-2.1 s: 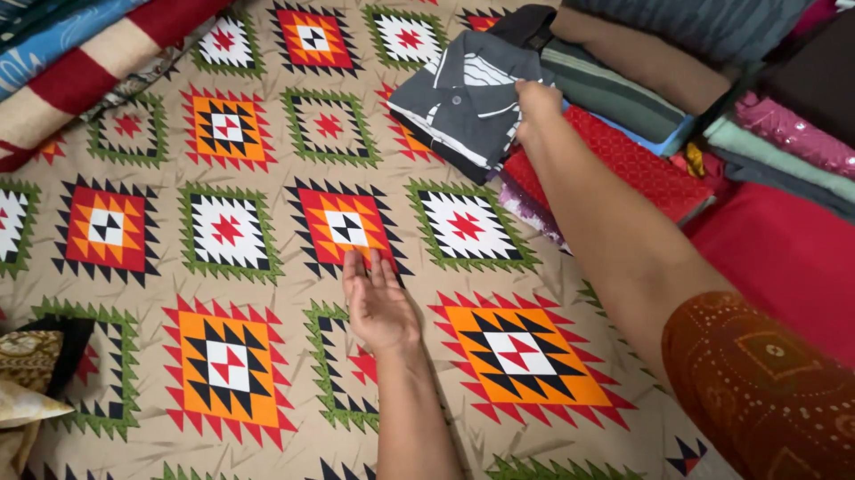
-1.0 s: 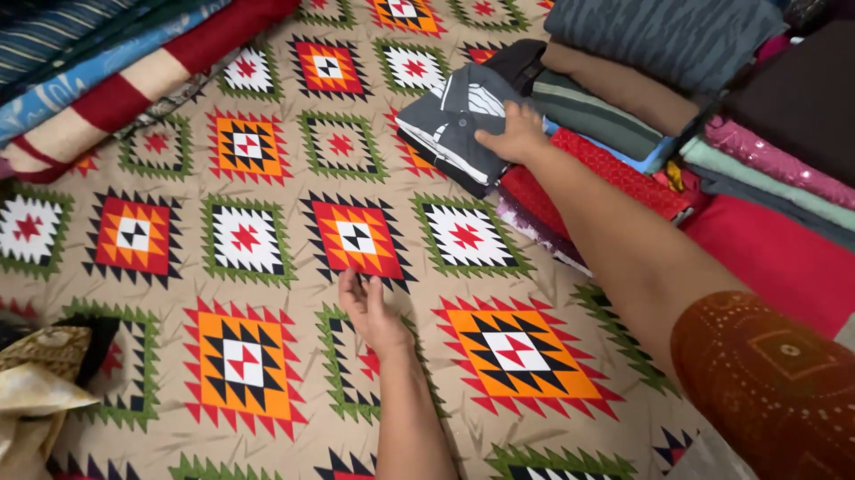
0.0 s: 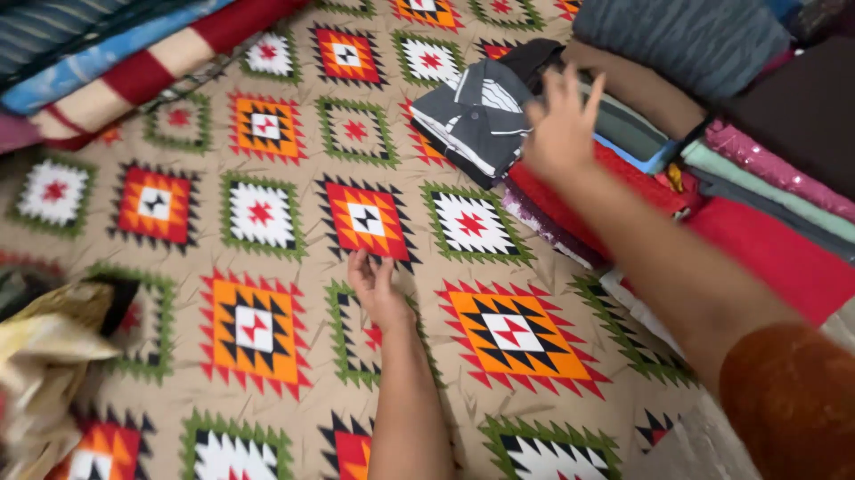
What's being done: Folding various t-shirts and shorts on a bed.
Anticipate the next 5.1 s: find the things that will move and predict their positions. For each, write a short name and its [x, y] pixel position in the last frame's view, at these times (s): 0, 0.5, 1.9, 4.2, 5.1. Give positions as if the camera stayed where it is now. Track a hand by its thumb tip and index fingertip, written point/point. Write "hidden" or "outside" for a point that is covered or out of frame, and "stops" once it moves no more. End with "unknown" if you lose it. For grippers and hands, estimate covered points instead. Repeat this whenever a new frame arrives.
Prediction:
left hand: [385, 262]/[358, 250] [284, 362]/[294, 364] outside outside outside
right hand: [530, 143]/[529, 115] [333, 433]/[324, 392] [361, 423]/[345, 429] [171, 375]/[141, 345] [545, 380]/[530, 379]

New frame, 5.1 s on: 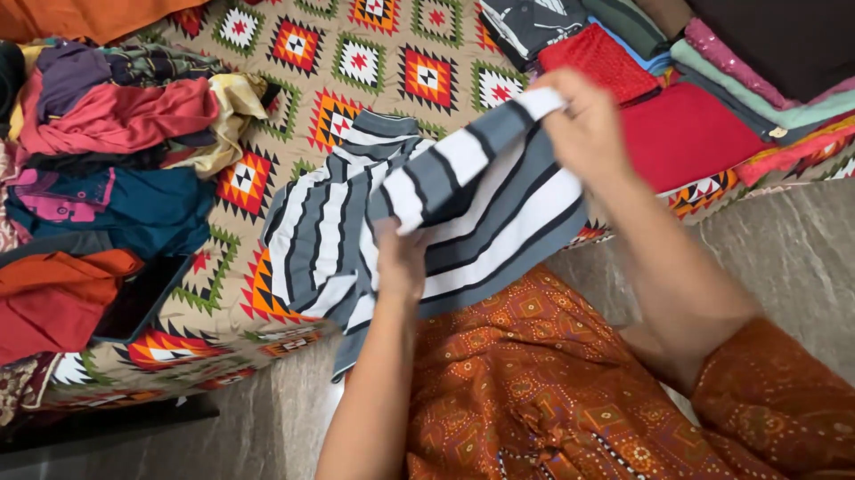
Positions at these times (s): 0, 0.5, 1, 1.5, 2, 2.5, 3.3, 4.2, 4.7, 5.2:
gray, white and black striped t-shirt: [427, 213] [449, 175] [293, 105] [407, 190] [410, 200] [419, 235] [454, 195] [429, 204] [431, 189] [418, 181]
left hand: [401, 224]/[411, 207] [203, 194]/[216, 169] unknown
right hand: [542, 105]/[532, 100] outside/[609, 21] [629, 20]/[619, 14] [549, 198]/[558, 191] [475, 166]/[476, 154] [460, 121]/[460, 107] [582, 40]/[593, 28] [562, 136]/[569, 111] [596, 179]/[613, 167] [563, 188]/[568, 159]

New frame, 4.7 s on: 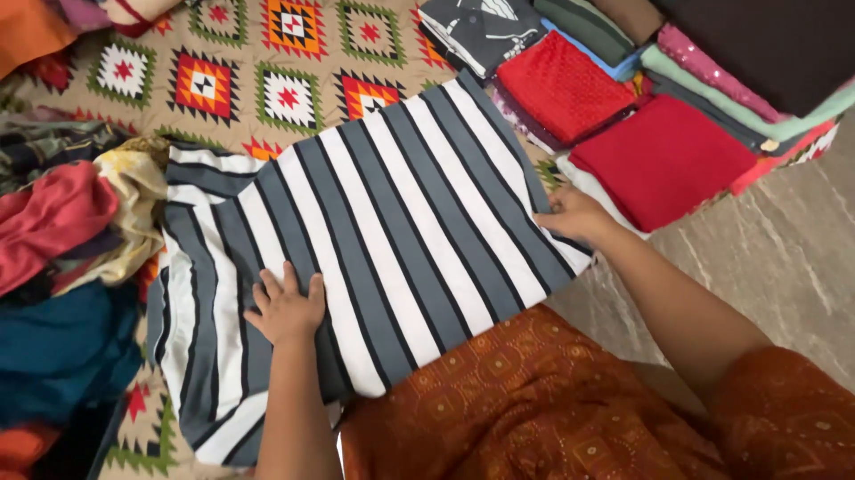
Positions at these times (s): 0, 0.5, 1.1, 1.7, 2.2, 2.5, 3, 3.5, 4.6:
gray, white and black striped t-shirt: [374, 247] [359, 244] [338, 242] [354, 243] [347, 193] [355, 187] [346, 193] [355, 186] [349, 263]
left hand: [317, 277]/[284, 264] [310, 302]/[275, 292] [229, 405]/[169, 434] [211, 447]/[223, 431] [131, 260]/[135, 259] [194, 308]/[174, 313] [168, 324]/[143, 331] [199, 294]/[208, 311] [187, 432]/[155, 462]
right hand: [542, 216]/[555, 199] [515, 239]/[514, 206] [536, 229]/[557, 216] [581, 181]/[583, 164] [519, 135]/[516, 128] [515, 185]/[514, 169] [521, 186]/[518, 180] [519, 189]/[533, 175] [531, 229]/[531, 208]

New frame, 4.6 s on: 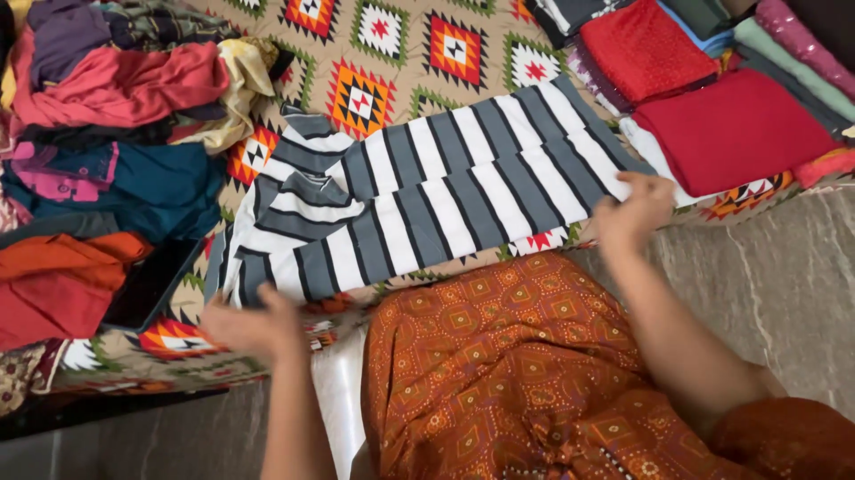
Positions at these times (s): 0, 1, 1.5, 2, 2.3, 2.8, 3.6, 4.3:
gray, white and black striped t-shirt: [421, 193] [433, 213] [433, 213] [433, 213] [448, 201] [438, 213] [432, 206] [465, 196]
left hand: [267, 291]/[241, 304] [390, 238]/[352, 220] [395, 240]/[353, 224] [393, 235]/[349, 217] [379, 237]/[337, 224] [296, 249]/[290, 249] [289, 270]/[273, 247] [313, 196]/[294, 190]
right hand: [600, 204]/[605, 183] [581, 175]/[604, 147] [572, 182]/[604, 149] [484, 150]/[507, 137] [340, 215]/[355, 198] [359, 202]/[358, 195] [367, 270]/[366, 227] [550, 169]/[559, 148]

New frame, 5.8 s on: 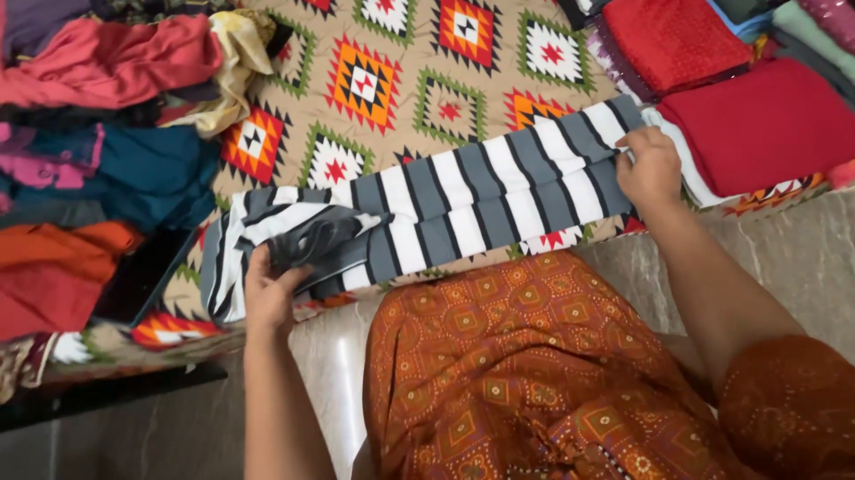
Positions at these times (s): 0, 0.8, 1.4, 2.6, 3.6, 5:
gray, white and black striped t-shirt: [427, 213] [439, 218] [440, 216] [446, 205] [432, 215] [512, 168]
left hand: [308, 269]/[291, 242] [264, 233]/[247, 231] [257, 259]/[253, 230] [339, 228]/[309, 210] [378, 229]/[384, 220] [491, 215]/[453, 181]
right hand: [623, 155]/[621, 145] [375, 264]/[356, 250] [359, 270]/[351, 257] [375, 212]/[385, 178] [623, 154]/[634, 129] outside

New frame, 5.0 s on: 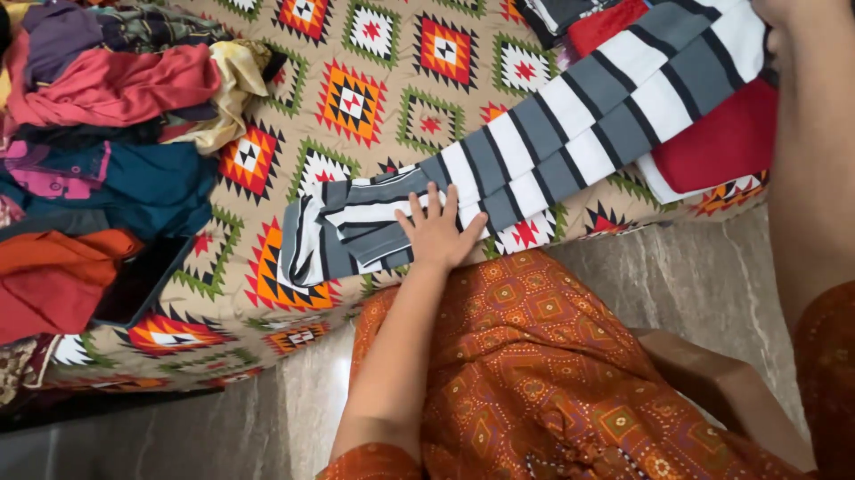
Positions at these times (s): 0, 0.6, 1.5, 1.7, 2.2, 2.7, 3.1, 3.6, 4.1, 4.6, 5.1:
gray, white and black striped t-shirt: [501, 173] [397, 220] [402, 221] [410, 218] [415, 219] [422, 204] [466, 193] [422, 206] [423, 209] [423, 209] [431, 173]
left hand: [479, 215]/[445, 183] [295, 200]/[333, 209] [317, 218]/[305, 207] [407, 214]/[391, 189] [328, 222]/[294, 211] [449, 236]/[415, 197] [499, 233]/[488, 200] [369, 198]/[384, 208] [394, 218]/[373, 188] [421, 215]/[394, 192] [383, 216]/[374, 202]
right hand: [730, 2]/[726, 15] [387, 152]/[384, 134] [470, 199]/[472, 170] [427, 209]/[426, 177] [493, 191]/[506, 162] [499, 191]/[502, 147] [526, 162]/[516, 108] [392, 248]/[383, 207] [421, 216]/[425, 176] [429, 209]/[441, 166] [439, 186]/[449, 155]

